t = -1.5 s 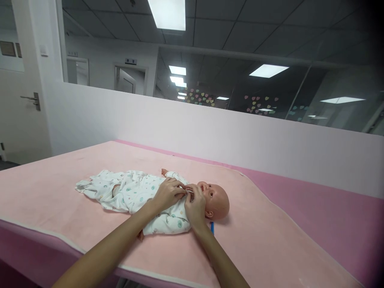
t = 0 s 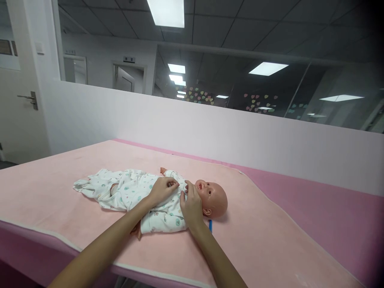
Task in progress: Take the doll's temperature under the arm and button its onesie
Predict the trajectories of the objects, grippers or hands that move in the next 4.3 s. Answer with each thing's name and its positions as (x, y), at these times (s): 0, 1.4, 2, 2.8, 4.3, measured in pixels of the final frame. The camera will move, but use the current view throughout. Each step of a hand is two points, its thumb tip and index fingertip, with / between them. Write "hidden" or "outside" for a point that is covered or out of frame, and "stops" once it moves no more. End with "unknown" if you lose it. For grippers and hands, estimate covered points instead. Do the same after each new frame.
left hand: (178, 184)/(179, 188) (175, 184)/(176, 185) (171, 182)/(175, 184) (170, 187)/(176, 181) (168, 192)/(175, 187)
right hand: (185, 191)/(183, 182) (177, 187)/(172, 184) (174, 190)/(173, 190) (171, 192)/(170, 189) (172, 190)/(167, 187)

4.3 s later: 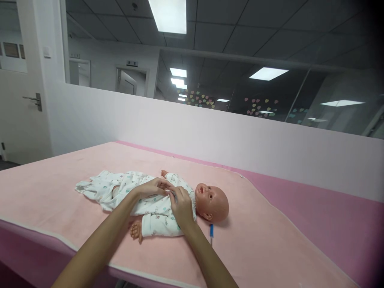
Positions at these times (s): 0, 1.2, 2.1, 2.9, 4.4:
left hand: (170, 195)/(177, 191) (169, 194)/(173, 190) (168, 195)/(174, 189) (168, 195)/(174, 190) (169, 189)/(172, 183)

